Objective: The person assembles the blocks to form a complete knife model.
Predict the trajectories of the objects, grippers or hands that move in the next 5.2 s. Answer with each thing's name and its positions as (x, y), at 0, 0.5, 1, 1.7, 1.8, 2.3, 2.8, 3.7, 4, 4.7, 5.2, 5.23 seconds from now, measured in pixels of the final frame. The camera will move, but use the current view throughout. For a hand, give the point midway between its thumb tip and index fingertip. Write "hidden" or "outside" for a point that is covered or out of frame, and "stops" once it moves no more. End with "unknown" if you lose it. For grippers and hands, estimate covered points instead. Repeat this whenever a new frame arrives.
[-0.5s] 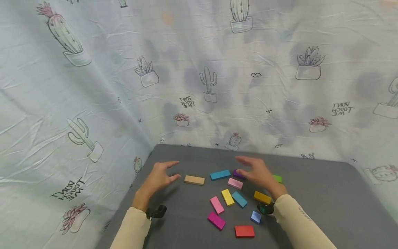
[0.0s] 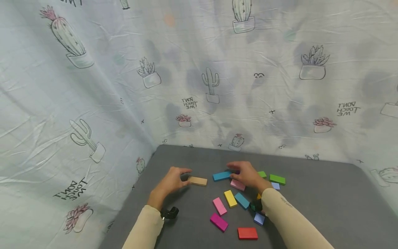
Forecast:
long blue block: (223, 176) (222, 175) (219, 175) (213, 186) stops
right hand: (228, 172) (227, 173) (224, 176) (217, 189) (217, 188) (217, 188) (217, 189) (232, 181) (237, 185) (237, 190) (235, 192) (235, 193)

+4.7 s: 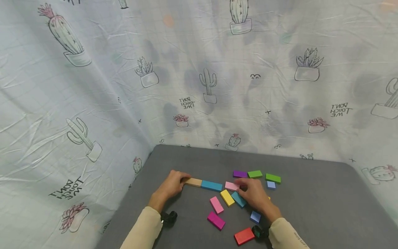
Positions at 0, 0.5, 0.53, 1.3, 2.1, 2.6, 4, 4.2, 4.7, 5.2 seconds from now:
orange-yellow block: (269, 199) (269, 199) (269, 199) (269, 199) (269, 199) (269, 199) (262, 197) (262, 197) (255, 191) (247, 195)
right hand: (234, 188) (232, 191) (232, 191) (231, 193) (230, 192) (231, 191) (265, 200) (266, 199) (260, 194) (250, 196)

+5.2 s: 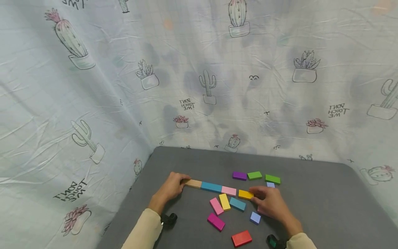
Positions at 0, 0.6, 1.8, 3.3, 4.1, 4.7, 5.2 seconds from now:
light pink block: hidden hidden hidden (266, 209) (263, 198) (262, 196) (260, 196)
right hand: (250, 197) (248, 196) (249, 196) (269, 212) (267, 200) (265, 199) (263, 199)

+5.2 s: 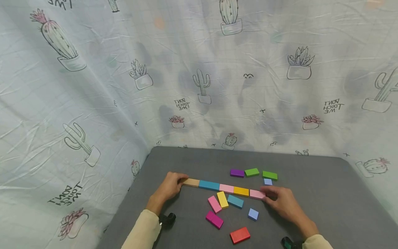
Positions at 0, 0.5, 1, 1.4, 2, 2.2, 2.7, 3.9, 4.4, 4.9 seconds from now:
bright pink block: (215, 204) (215, 204) (215, 204) (215, 204) (215, 204) (215, 204) (215, 204) (209, 205) (203, 207) (203, 207)
right hand: (260, 197) (259, 197) (259, 197) (259, 197) (248, 196) (239, 199) (224, 204) (217, 211) (213, 208) (212, 207)

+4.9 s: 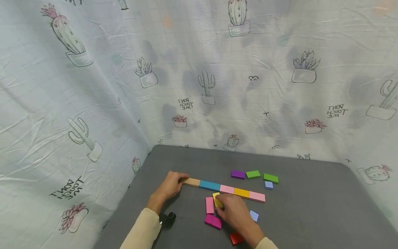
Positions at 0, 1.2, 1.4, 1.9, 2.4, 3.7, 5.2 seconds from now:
right hand: (213, 207) (217, 203) (220, 197) (213, 198) (212, 195) (211, 195) (231, 210)

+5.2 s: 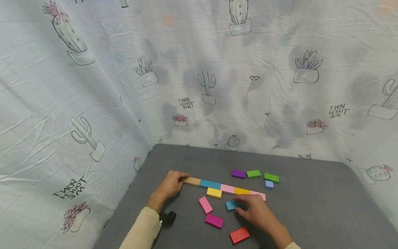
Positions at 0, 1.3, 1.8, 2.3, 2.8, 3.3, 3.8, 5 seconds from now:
short teal block: (233, 205) (235, 196) (230, 196) stops
right hand: (233, 208) (239, 199) (232, 198) (231, 197) (230, 198) (227, 198) (226, 199) (236, 196)

